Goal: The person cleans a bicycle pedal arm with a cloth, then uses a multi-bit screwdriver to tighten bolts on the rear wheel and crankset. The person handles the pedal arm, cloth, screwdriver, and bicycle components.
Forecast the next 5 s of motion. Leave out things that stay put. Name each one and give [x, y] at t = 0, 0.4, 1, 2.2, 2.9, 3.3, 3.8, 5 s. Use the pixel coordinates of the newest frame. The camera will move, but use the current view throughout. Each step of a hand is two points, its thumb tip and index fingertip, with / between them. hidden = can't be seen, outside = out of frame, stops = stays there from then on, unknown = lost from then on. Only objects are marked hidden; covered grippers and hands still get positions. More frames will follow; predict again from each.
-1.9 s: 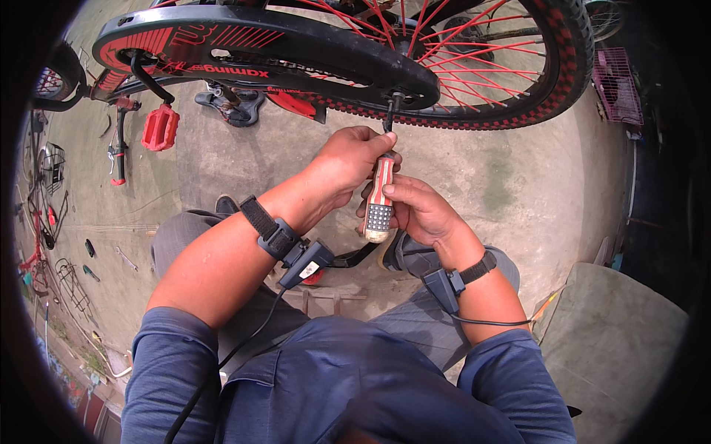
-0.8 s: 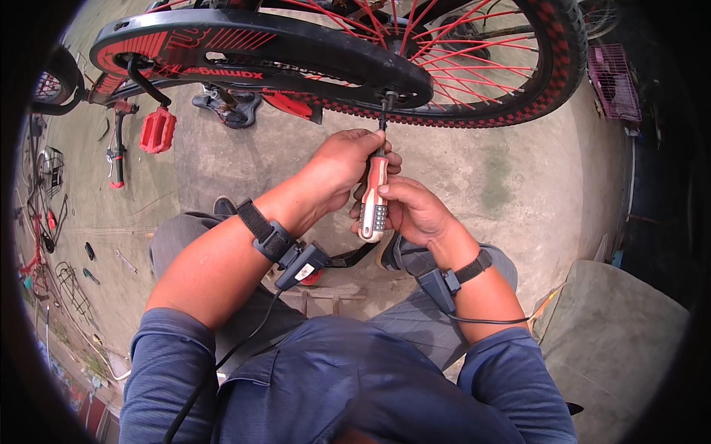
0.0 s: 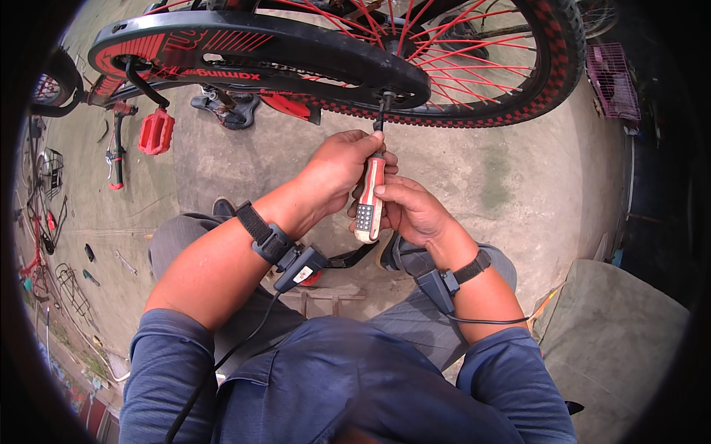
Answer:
screwdriver with stars-and-stripes handle: [373, 179] [374, 179] [373, 179] [375, 179] [369, 179] [371, 179] [372, 187] [354, 222]
left hand: [379, 131]/[385, 148] [379, 132]/[383, 150] [377, 132]/[384, 149] [379, 135]/[384, 152] [377, 133]/[383, 149] [368, 133]/[380, 145] [345, 111]/[358, 116] [347, 188]/[354, 199]
right hand: [377, 184]/[357, 189] [376, 186]/[358, 190] [376, 186]/[355, 192] [377, 183]/[356, 190] [375, 185]/[354, 187] [374, 187]/[355, 191] [370, 200]/[361, 204] [362, 238]/[359, 230]

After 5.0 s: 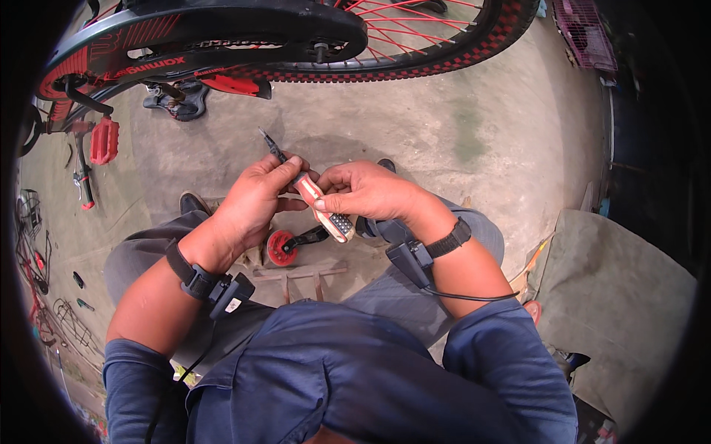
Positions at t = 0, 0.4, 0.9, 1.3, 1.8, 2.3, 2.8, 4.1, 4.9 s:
screwdriver with stars-and-stripes handle: [309, 191] [294, 199] [287, 196] [278, 192] [274, 198] [253, 218] [243, 219] [44, 187] hidden
left hand: [295, 155]/[306, 166] [285, 157]/[295, 168] [279, 158]/[288, 171] [270, 157]/[284, 168] [264, 161]/[280, 171] [248, 180]/[258, 185] [233, 188]/[238, 175] [61, 212]/[40, 190] unknown
right hand: [320, 206]/[318, 199] [393, 134]/[397, 135] [360, 161]/[360, 151] [360, 161]/[361, 158] [326, 145]/[324, 145] [269, 135]/[266, 134] [247, 123]/[251, 117] [325, 106]/[336, 68] [365, 41]/[378, 19]

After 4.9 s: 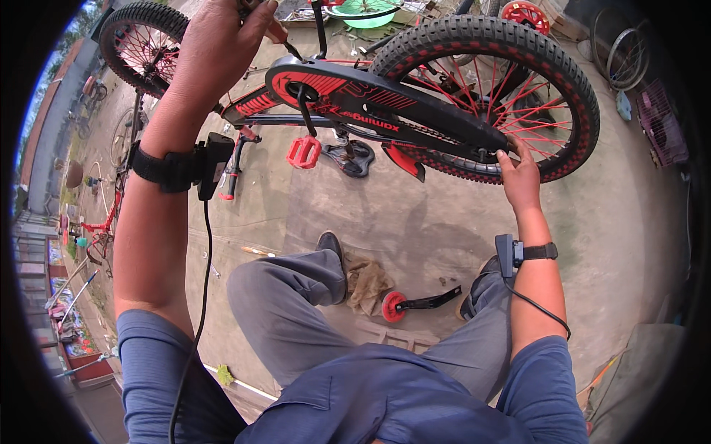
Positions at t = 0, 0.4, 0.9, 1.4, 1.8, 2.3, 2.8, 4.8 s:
screwdriver with stars-and-stripes handle: [272, 29] [280, 27] [291, 28] [301, 21] [293, 18] [290, 17] hidden hidden
left hand: [266, 6]/outside [278, 2]/outside [298, 6]/outside outside [290, 0]/outside outside [381, 110]/[417, 68] outside

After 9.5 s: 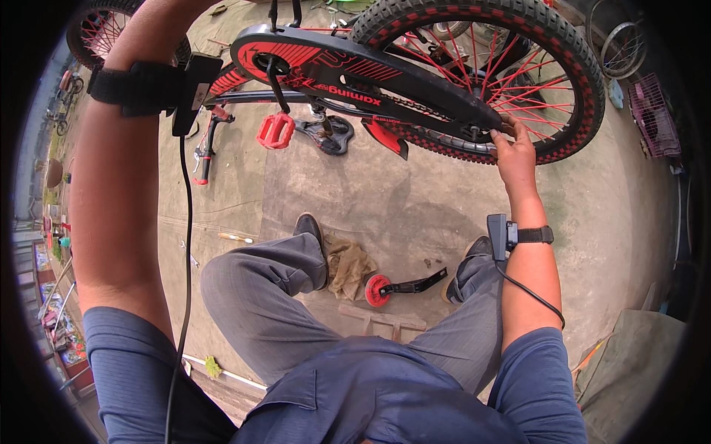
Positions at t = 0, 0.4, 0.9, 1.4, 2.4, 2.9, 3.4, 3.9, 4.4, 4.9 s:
screwdriver with stars-and-stripes handle: hidden hidden hidden [219, 14] [204, 122] [198, 126] stops
left hand: outside outside outside outside [186, 105]/[168, 104] [179, 109]/[165, 107] [177, 111]/[162, 110] stops
right hand: [493, 130]/[500, 116] [494, 130]/[500, 116] [494, 131]/[501, 116] [498, 132]/[505, 117] [289, 23]/[305, 14] [293, 26]/[305, 18] [298, 25]/[308, 16] [300, 27]/[309, 18] [293, 23]/[292, 23] [377, 178]/[378, 180]

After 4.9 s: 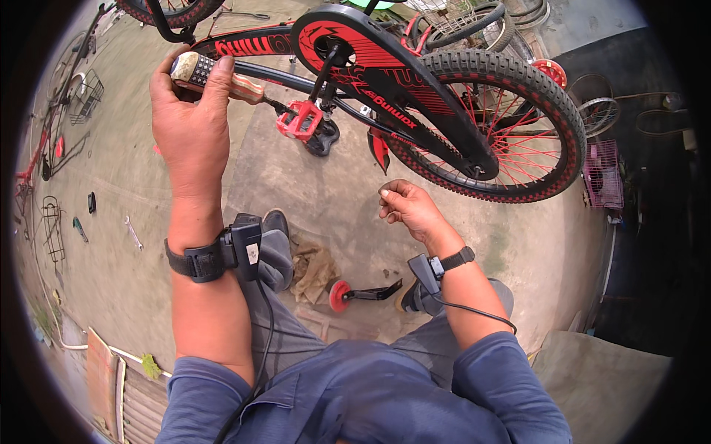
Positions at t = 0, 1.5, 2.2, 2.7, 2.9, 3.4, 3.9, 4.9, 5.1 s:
screwdriver with stars-and-stripes handle: [243, 88] [247, 91] [239, 89] [240, 88] [240, 88] [242, 89] [240, 87] [267, 109] [290, 110]
left hand: [229, 57]/[198, 50] [235, 61]/[204, 52] [225, 56]/[205, 58] [227, 60]/[205, 62] [227, 61]/[203, 63] [229, 62]/[207, 60] [228, 59]/[196, 56] [242, 111]/[251, 111] [265, 111]/[274, 111]
right hand: [383, 192]/[380, 193] [430, 209]/[426, 205] [409, 211]/[406, 204] [409, 212]/[407, 206] [410, 212]/[408, 207] [399, 207]/[396, 201] [416, 185]/[413, 180] [391, 56]/[399, 18] [398, 53]/[408, 19]

